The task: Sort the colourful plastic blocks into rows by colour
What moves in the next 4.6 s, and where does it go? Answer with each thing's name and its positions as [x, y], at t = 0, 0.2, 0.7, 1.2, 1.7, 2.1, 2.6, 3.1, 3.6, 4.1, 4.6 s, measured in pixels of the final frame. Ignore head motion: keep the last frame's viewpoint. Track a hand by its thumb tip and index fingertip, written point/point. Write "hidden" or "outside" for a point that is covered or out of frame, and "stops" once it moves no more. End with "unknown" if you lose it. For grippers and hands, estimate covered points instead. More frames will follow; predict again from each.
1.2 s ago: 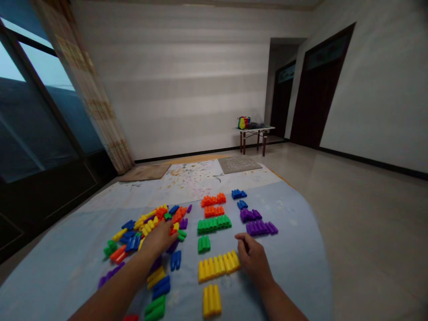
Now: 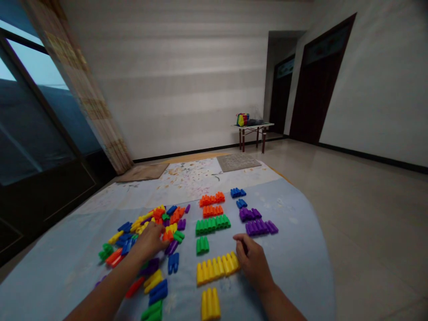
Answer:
orange block: [168, 236] [177, 218] [207, 193] [210, 195] [204, 201] stops
orange block: hidden hidden hidden hidden hidden [173, 219] [173, 219] [173, 219] [169, 234] [167, 232] [213, 204]
left hand: [168, 239]/[166, 233] [183, 221]/[178, 214] [209, 198]/[209, 191] [213, 198]/[212, 192] [202, 190]/[200, 187] [161, 209]/[162, 208] [173, 217]/[171, 217] [167, 220]/[169, 226] [167, 238]/[173, 225] [168, 236]/[171, 226] [214, 209]/[214, 198]

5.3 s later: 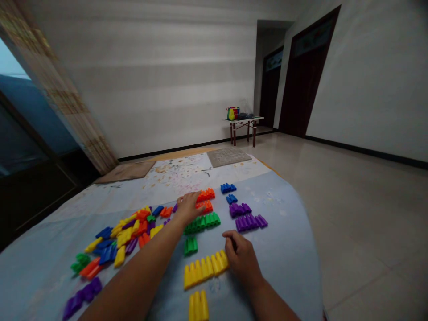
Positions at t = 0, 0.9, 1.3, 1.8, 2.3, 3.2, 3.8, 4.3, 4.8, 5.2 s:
purple block: [156, 252] [156, 252] [156, 252] [158, 250] [167, 268] [169, 266] [170, 269] [177, 258] [259, 213] [259, 215]
left hand: [202, 206]/[200, 193] [149, 243]/[146, 235] [147, 254]/[149, 248] [161, 250]/[160, 242] [167, 273]/[167, 256] [173, 273]/[173, 253] [169, 280]/[175, 260] [182, 264]/[180, 248] [263, 218]/[255, 205] [263, 222]/[256, 211]
right hand: [230, 240]/[222, 237] [230, 241]/[224, 238] [230, 241]/[225, 238] [230, 241]/[225, 238] [233, 242]/[226, 238] [233, 240]/[225, 236] [229, 249]/[223, 246] [239, 259]/[232, 254] [237, 258]/[231, 254] [234, 260]/[228, 257]

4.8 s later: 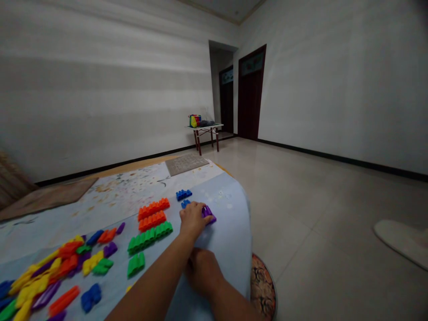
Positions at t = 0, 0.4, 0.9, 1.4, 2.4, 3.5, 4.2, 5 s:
green block: outside outside outside outside outside outside [127, 249] [137, 244]
left hand: [211, 217]/[206, 207] [213, 221]/[208, 212] [157, 229]/[154, 240] outside outside outside [125, 258]/[129, 242] [134, 247]/[133, 229]
right hand: [187, 262]/[182, 261] [183, 266]/[179, 265] [187, 266]/[180, 267] [188, 264]/[185, 263] [189, 265]/[188, 265] [187, 267]/[183, 271] stops

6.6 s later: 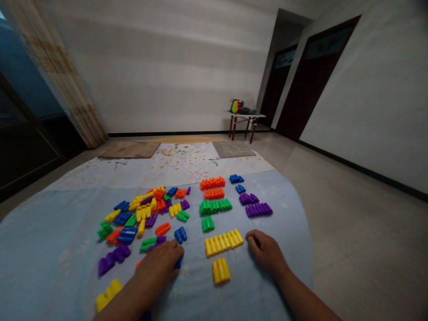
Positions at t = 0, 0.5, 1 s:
blue block: [178, 260] [182, 256] [218, 224]
left hand: [173, 273]/[184, 261] [184, 264]/[191, 243] [220, 231]/[220, 218]

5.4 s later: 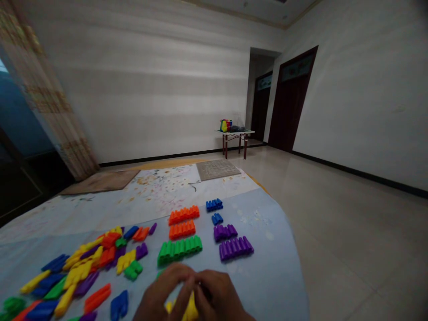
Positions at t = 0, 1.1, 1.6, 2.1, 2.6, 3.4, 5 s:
red-orange block: hidden hidden outside outside outside [90, 319] [90, 319]
right hand: [196, 291]/[187, 287] [223, 208]/[215, 203] [194, 242]/[191, 236] [200, 272]/[195, 265] [196, 276]/[191, 269] stops

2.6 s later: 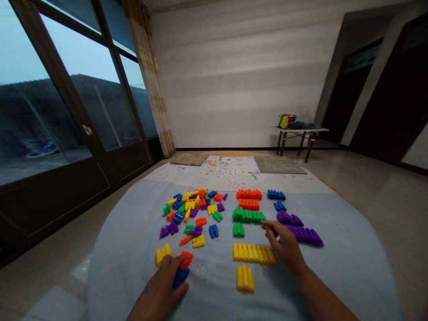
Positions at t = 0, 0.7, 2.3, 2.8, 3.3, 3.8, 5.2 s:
green block: [238, 213] [238, 213] [238, 213] [238, 213] [238, 213] [238, 213] [244, 207]
yellow block: [163, 254] [164, 254] [189, 239] stops
blue block: [180, 276] [200, 235] stops
red-orange block: [185, 259] [206, 222] stops
purple block: [165, 232] [165, 232] [165, 232] [166, 232] [178, 249] [173, 253] [173, 253]
left hand: [182, 284]/[185, 258] [170, 255]/[164, 243] unknown
right hand: [267, 230]/[261, 225] [265, 230]/[260, 225] [264, 232]/[259, 227] [264, 230]/[258, 226] [263, 230]/[258, 226] [263, 232]/[258, 228] [247, 210]/[244, 207]

